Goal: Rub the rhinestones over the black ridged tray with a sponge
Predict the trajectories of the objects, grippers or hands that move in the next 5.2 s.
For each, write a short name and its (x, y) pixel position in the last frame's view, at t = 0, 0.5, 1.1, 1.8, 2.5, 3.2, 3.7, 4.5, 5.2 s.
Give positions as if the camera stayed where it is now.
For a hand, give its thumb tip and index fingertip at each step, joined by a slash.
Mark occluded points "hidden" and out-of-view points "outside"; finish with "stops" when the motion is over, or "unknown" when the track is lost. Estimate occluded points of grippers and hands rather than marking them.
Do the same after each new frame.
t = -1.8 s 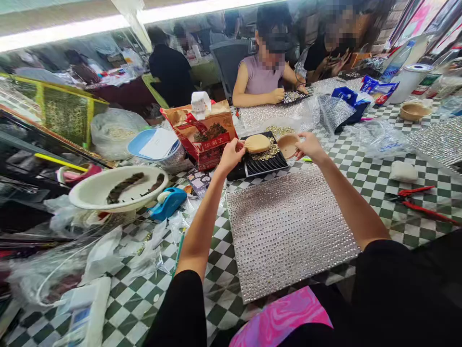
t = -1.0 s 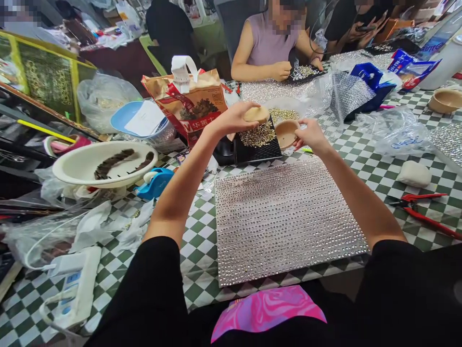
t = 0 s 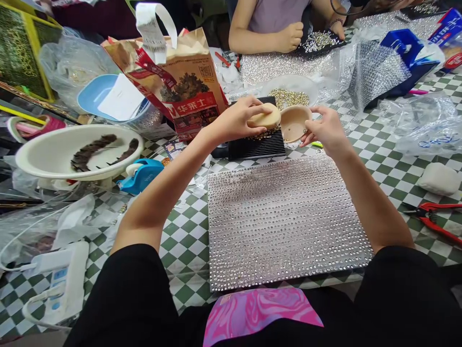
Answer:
oval tan sponge: (265, 117) (266, 122) (258, 97) (262, 105) (250, 119) (254, 118) (259, 129) (262, 105) (262, 124)
left hand: (263, 132)/(272, 113) (263, 137)/(272, 118) (259, 108)/(264, 93) (262, 118)/(268, 102) (248, 132)/(255, 112) (253, 132)/(259, 113) (256, 142)/(261, 123) (260, 118)/(267, 101) (260, 139)/(267, 120)

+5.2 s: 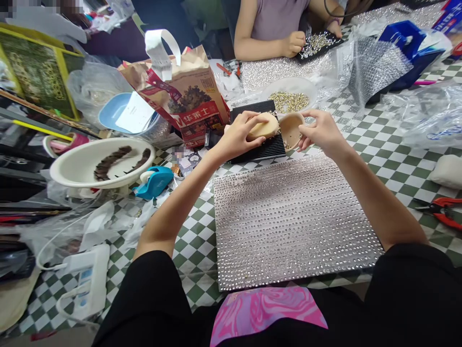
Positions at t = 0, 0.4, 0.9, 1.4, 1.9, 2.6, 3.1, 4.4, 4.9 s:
oval tan sponge: (263, 126) (260, 132) (241, 117) (257, 112) (262, 129) (261, 131) (260, 123) (244, 102) (260, 108)
left hand: (261, 141)/(267, 122) (256, 144)/(264, 125) (241, 129)/(248, 111) (256, 124)/(260, 107) (261, 142)/(266, 124) (262, 175)/(265, 125) (263, 157)/(263, 116) (251, 110)/(252, 89) (259, 124)/(269, 106)

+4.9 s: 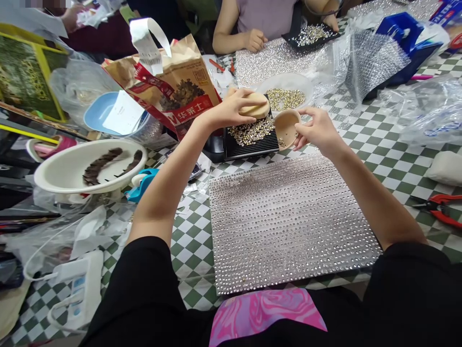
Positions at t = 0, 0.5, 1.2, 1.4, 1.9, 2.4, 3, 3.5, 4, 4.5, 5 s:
oval tan sponge: (254, 106) (250, 115) (234, 119) (236, 124) (236, 134) (261, 95) (257, 107) (260, 121) (253, 107) (253, 123) (243, 108)
left hand: (254, 123)/(264, 104) (250, 128)/(258, 108) (236, 129)/(241, 113) (236, 136)/(242, 119) (237, 146)/(244, 128) (268, 101)/(268, 85) (259, 118)/(265, 98) (260, 135)/(268, 112) (257, 115)/(260, 96) (254, 136)/(259, 114) (247, 114)/(246, 98)

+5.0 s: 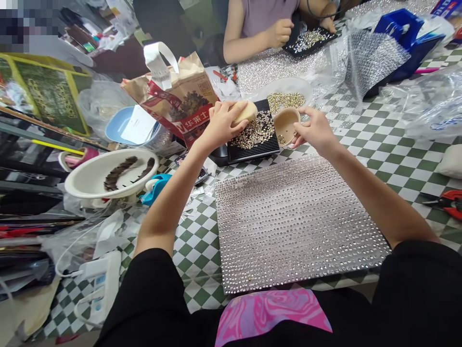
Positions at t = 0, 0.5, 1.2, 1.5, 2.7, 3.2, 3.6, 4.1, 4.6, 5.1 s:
oval tan sponge: (244, 114) (244, 112) (250, 128) (251, 133) (248, 123) (224, 104) (239, 122) (198, 100) (192, 204) (194, 215)
small tan bowl: (287, 126) (287, 128) (288, 127) (287, 127) (287, 128) (287, 128) (287, 129) (287, 129) (292, 127) (297, 132)
left hand: (248, 119)/(247, 104) (246, 120)/(248, 102) (252, 141)/(256, 121) (253, 145)/(256, 125) (252, 134)/(253, 115) (228, 113)/(227, 93) (242, 132)/(243, 116) (203, 112)/(197, 83) (202, 217)/(186, 191) (208, 180)/(203, 170)
right hand: (292, 126)/(290, 115) (293, 127)/(290, 115) (291, 126)/(290, 114) (290, 125)/(288, 114) (289, 127)/(289, 114) (293, 127)/(290, 115) (294, 128)/(289, 116) (294, 129)/(290, 117) (298, 124)/(297, 117) (300, 129)/(301, 130)

